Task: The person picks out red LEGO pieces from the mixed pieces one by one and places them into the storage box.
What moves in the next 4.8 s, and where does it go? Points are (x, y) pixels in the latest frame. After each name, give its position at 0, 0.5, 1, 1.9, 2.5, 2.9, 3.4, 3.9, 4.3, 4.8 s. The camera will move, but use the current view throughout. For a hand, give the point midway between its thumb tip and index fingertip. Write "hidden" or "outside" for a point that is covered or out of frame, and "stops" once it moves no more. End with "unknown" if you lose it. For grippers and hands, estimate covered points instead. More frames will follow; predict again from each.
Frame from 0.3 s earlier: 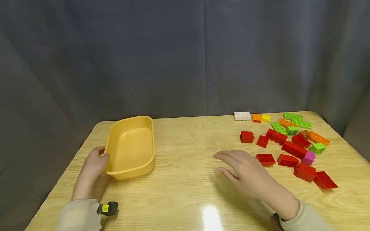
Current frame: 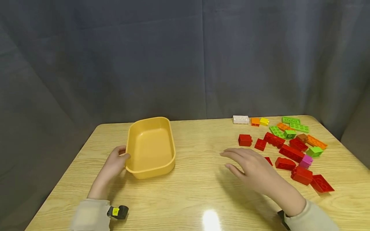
yellow plastic storage box: (151, 148) (176, 149) (188, 151) (197, 154) (198, 155) (198, 155) (199, 155) (202, 159) (204, 161) (204, 161)
red curved LEGO brick: (268, 161) (268, 161) (268, 161) (268, 161) (262, 161) (262, 163) (260, 162) (259, 160) (254, 157) (246, 153)
left hand: (133, 148) (157, 147) (165, 152) (174, 158) (174, 158) (175, 159) (176, 158) (177, 160) stops
right hand: (222, 158) (235, 157) (242, 152) (253, 152) (253, 160) (255, 164) (253, 163) (252, 159) (248, 156) (240, 153)

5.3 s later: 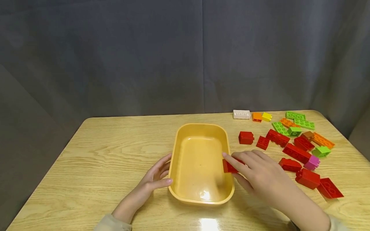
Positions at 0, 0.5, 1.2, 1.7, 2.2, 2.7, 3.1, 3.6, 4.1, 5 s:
red curved LEGO brick: (232, 166) (222, 179) (220, 185) (218, 192) stops
right hand: (224, 161) (214, 176) (215, 178) (217, 176) (233, 161) (261, 147) (278, 143) (280, 146) (277, 159) (277, 166)

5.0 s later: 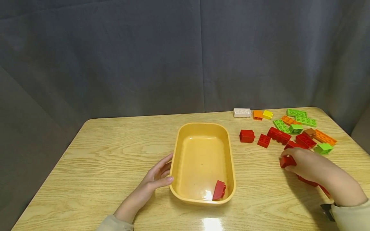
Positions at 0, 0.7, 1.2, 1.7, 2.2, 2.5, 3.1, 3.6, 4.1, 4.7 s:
red six-stud LEGO brick: (288, 161) (285, 161) (277, 157) (266, 157) (252, 162) (246, 166) (224, 185) (222, 185) (220, 184) (197, 172)
right hand: (279, 164) (275, 164) (267, 157) (260, 156) (247, 162) (238, 164) (222, 181) stops

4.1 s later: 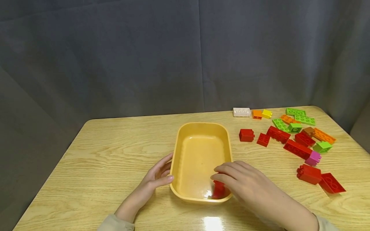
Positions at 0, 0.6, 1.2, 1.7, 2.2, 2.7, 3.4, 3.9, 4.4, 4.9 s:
red six-stud LEGO brick: (220, 183) (197, 171) stops
tall red LEGO block: (309, 174) (309, 174) (309, 174) (309, 174) (309, 174) (309, 174) (303, 170) (301, 171) (301, 171) (298, 171)
right hand: (220, 178) (220, 180) (221, 175) (245, 189) (266, 193) (293, 181) (296, 174) (298, 173) (298, 173) (292, 173)

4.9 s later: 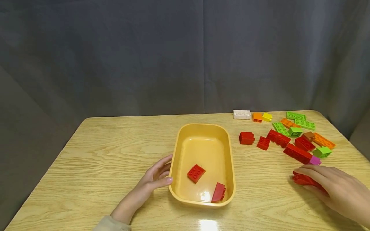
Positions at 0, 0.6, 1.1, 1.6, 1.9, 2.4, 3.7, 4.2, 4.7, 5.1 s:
tall red LEGO block: (304, 179) (287, 175) (271, 173) (261, 167) (256, 164) (250, 158) (225, 165) (225, 167) (224, 168) (215, 174)
right hand: (292, 177) (279, 174) (264, 170) (254, 165) (249, 163) (243, 157) (218, 163) stops

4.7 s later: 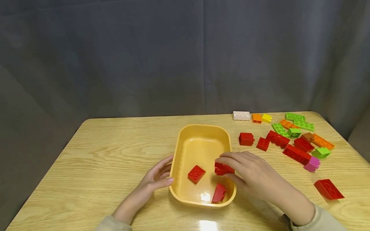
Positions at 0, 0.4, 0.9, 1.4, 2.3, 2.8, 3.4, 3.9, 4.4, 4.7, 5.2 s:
tall red LEGO block: (224, 168) (215, 175) stops
long red LEGO brick: (297, 154) (297, 154) (297, 154) (297, 154) (297, 154) (289, 150) (288, 151) (287, 151) (284, 152) (283, 155) (283, 157)
right hand: (218, 165) (220, 165) (229, 156) (247, 151) (276, 146) (282, 150) (283, 151) (281, 150) (276, 153) (275, 155) (277, 156)

